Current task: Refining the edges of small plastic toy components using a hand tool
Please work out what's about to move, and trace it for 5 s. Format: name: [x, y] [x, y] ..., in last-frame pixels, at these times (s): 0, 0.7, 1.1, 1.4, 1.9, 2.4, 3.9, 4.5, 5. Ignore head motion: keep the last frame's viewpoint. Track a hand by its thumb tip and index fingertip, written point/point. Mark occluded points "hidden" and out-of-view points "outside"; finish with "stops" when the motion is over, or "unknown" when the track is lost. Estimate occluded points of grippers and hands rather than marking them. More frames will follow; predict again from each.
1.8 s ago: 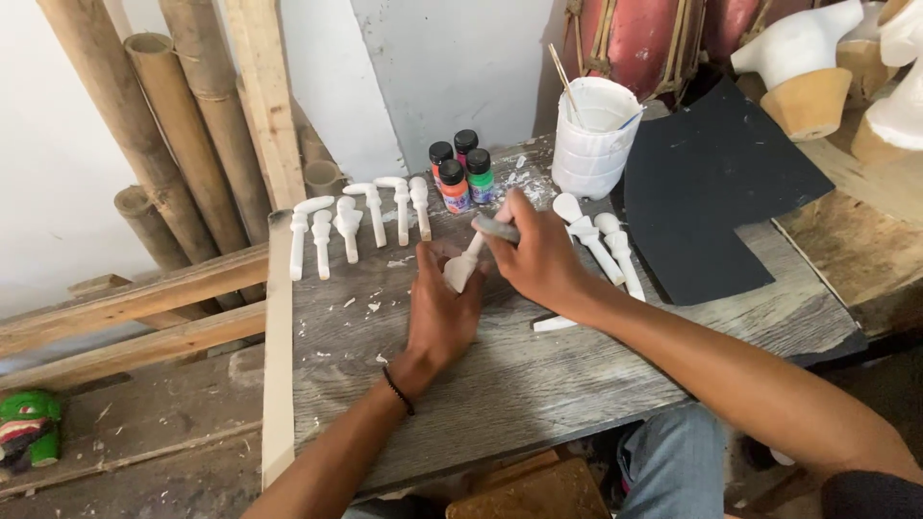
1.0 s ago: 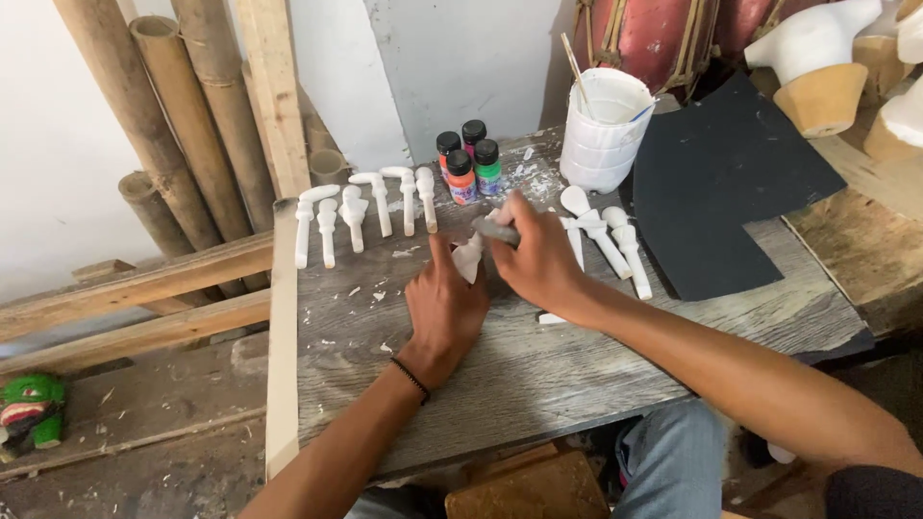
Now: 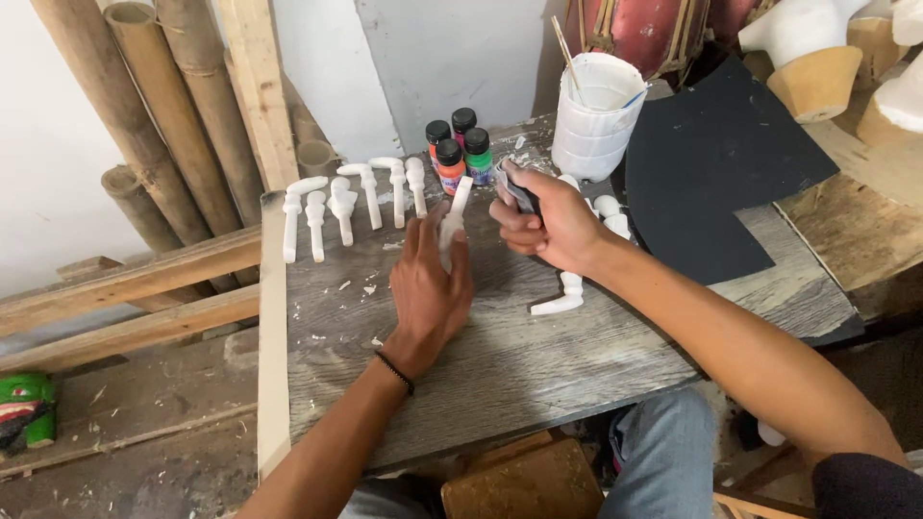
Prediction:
white carved puppet arm piece: [453, 219] [461, 234] [462, 245] [461, 248] [466, 245] [464, 242] [469, 243] [440, 224] [431, 231]
folded grey sandpaper piece: [515, 190] [493, 214] [482, 227] [479, 226] [484, 216] [483, 210] [508, 186] [516, 180] [512, 188]
left hand: [456, 234]/[448, 205] [479, 242]/[459, 227] [480, 251]/[466, 240] [479, 255]/[464, 246] [481, 255]/[464, 237] [482, 252]/[462, 235] [488, 254]/[471, 245] [430, 236]/[443, 230] [432, 233]/[440, 235]
right hand: [510, 164]/[509, 199] [472, 213]/[491, 224] [471, 230]/[482, 224] [471, 232]/[482, 232] [479, 217]/[493, 220] [475, 213]/[495, 211] [497, 192]/[510, 204] [507, 181]/[522, 197] [498, 189]/[515, 203]

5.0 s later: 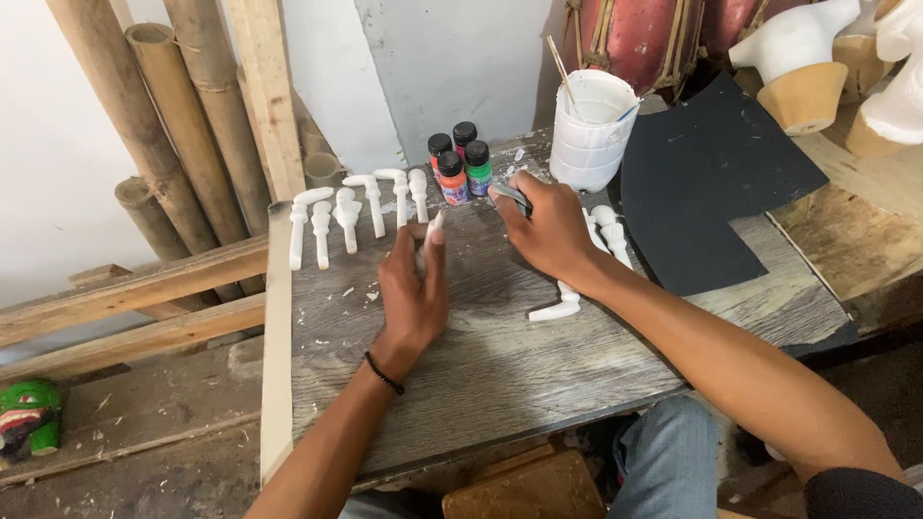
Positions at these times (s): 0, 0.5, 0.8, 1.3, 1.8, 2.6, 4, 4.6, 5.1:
white carved puppet arm piece: [433, 236] [450, 245] [456, 236] [461, 269] [467, 251] stops
folded grey sandpaper piece: [511, 196] [506, 201] [503, 205] [496, 216] [503, 207] [489, 222] [478, 236] [480, 235] [481, 224]
left hand: [434, 239]/[441, 241] [461, 246]/[454, 240] [458, 238]/[469, 234] [456, 238]/[477, 243] [487, 260]/[486, 243] [485, 262]/[491, 246] [481, 264]/[486, 252] stops
right hand: [497, 198]/[514, 211] [491, 198]/[509, 210] [487, 204]/[500, 214] [478, 210]/[476, 224] [480, 199]/[481, 203] [478, 221]/[502, 222] [466, 244]/[485, 232] [468, 240]/[485, 227] [483, 230]/[496, 210]

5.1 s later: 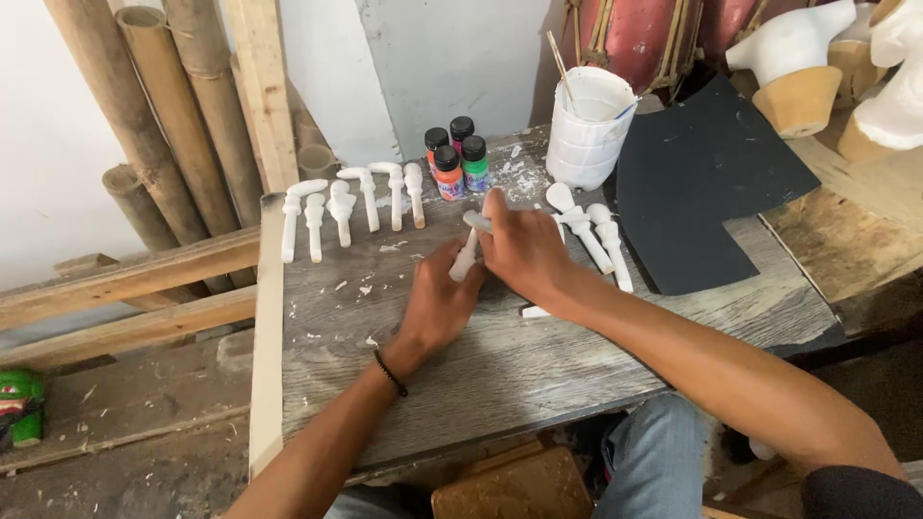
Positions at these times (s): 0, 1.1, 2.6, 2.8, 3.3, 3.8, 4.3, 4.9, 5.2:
white carved puppet arm piece: [466, 255] [464, 253] [456, 234] [448, 231] [445, 239] [464, 248] [460, 241] [459, 250] [457, 250]
folded grey sandpaper piece: [477, 222] [484, 220] [519, 180] [518, 182] [498, 202] [491, 210] [491, 214] [480, 239] [484, 225]
left hand: [479, 262]/[484, 254] [479, 259]/[482, 266] [457, 241]/[462, 223] [449, 241]/[463, 228] [444, 231]/[459, 261] [470, 264]/[480, 238] [460, 260]/[472, 252] stops
right hand: [480, 228]/[493, 208] [478, 225]/[499, 218] [510, 179]/[523, 203] [505, 180]/[524, 206] [484, 203]/[503, 210] [477, 210]/[471, 218] [472, 215]/[497, 203] [467, 246]/[483, 233] [468, 227]/[489, 221]

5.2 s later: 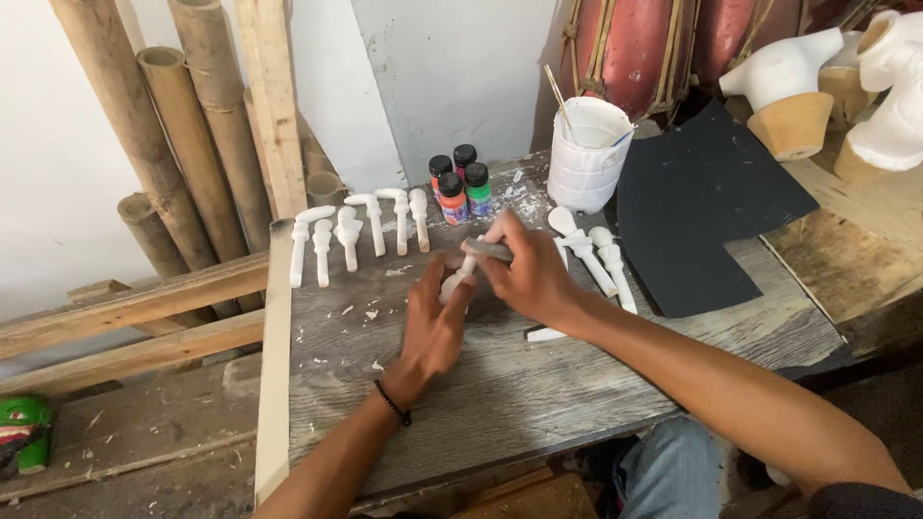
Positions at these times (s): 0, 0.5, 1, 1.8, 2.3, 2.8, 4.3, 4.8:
white carved puppet arm piece: [460, 274] [461, 277] [461, 279] [465, 276] [466, 276] [465, 279] [456, 255] [420, 235]
folded grey sandpaper piece: [486, 249] [489, 250] [483, 258] [487, 243] [485, 249] [483, 258] [519, 227] [497, 250]
left hand: [469, 281]/[474, 278] [469, 283]/[473, 285] [458, 281]/[469, 280] [457, 278]/[470, 285] [459, 282]/[471, 285] [460, 279]/[467, 287] [478, 271]/[447, 233] [404, 236]/[384, 227]
right hand: [471, 252]/[491, 245] [478, 253]/[493, 243] [474, 259]/[488, 251] [478, 245]/[493, 243] [482, 254]/[493, 245] [472, 259]/[486, 250] [488, 222]/[485, 223] [476, 252]/[471, 250]

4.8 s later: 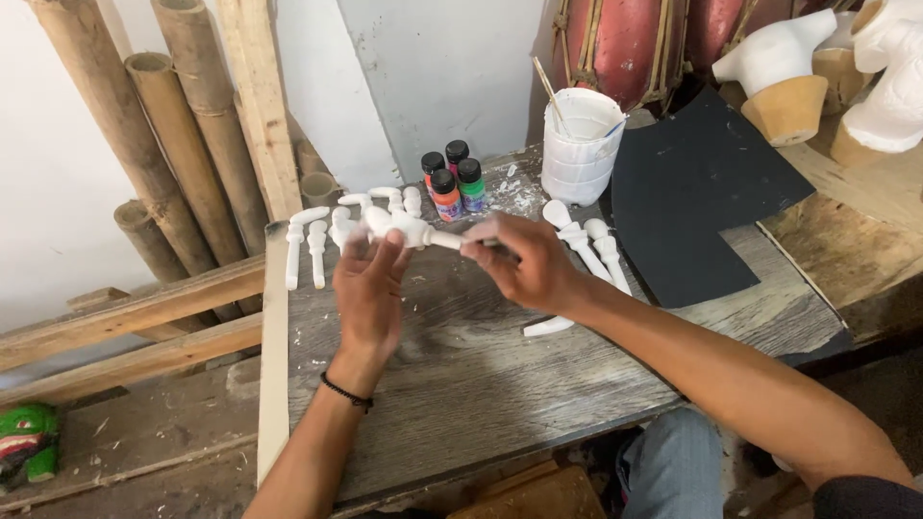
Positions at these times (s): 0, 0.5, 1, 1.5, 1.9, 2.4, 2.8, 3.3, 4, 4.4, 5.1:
white carved puppet arm piece: [412, 232] [411, 245] [449, 256] [450, 255] [456, 255] [459, 249] [464, 252] stops
folded grey sandpaper piece: [490, 245] [475, 268] [474, 257] [476, 259] [473, 261] [466, 264] [470, 264] [468, 264] [475, 259] [475, 263] [484, 241]
left hand: [396, 234]/[377, 225] [405, 248]/[428, 255] [454, 275]/[462, 242] [453, 279]/[460, 246] [464, 278]/[470, 275] [461, 276]/[471, 269] [468, 285]/[485, 269] [472, 296]/[480, 264] [476, 288]/[480, 255] [474, 284]/[475, 253] [475, 281]/[479, 260]
right hand: [469, 248]/[465, 245] [465, 284]/[466, 272] [466, 258]/[471, 250] [472, 262]/[473, 250] [476, 267]/[474, 251] [470, 274]/[467, 254] [463, 272]/[469, 255] [461, 268]/[468, 254] [464, 264]/[474, 250] [463, 265]/[473, 257] [474, 245]/[490, 236]

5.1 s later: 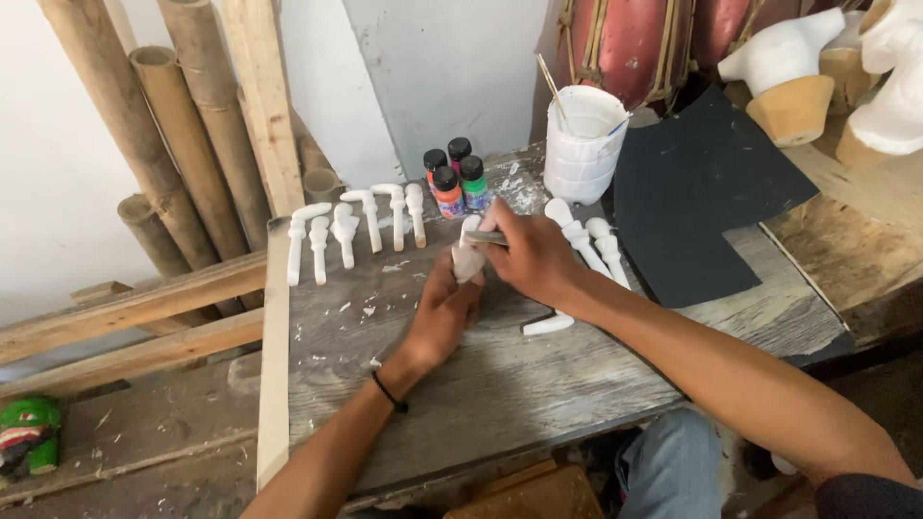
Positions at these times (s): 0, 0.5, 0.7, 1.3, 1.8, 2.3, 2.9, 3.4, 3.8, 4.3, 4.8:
folded grey sandpaper piece: [486, 238] [503, 221] [509, 214] [478, 250] [492, 229] [487, 236] [480, 238] [482, 235] [482, 228] [488, 224] [505, 203]
left hand: [476, 279]/[481, 258] [444, 253]/[480, 273] [431, 257]/[466, 253] [440, 253]/[470, 271] [459, 248]/[482, 258] [449, 253]/[471, 260] [455, 242]/[478, 242] [459, 247]/[480, 264] [462, 251]/[486, 275] [461, 249]/[483, 273] [434, 242]/[474, 277]
right hand: [476, 242]/[491, 233] [485, 219]/[505, 220] [500, 208]/[508, 214] [464, 248]/[480, 243] [476, 229]/[500, 220] [471, 235]/[492, 230] [477, 236]/[488, 232] [466, 235]/[489, 230] [468, 230]/[492, 223] [475, 226]/[499, 217] [492, 204]/[507, 196]

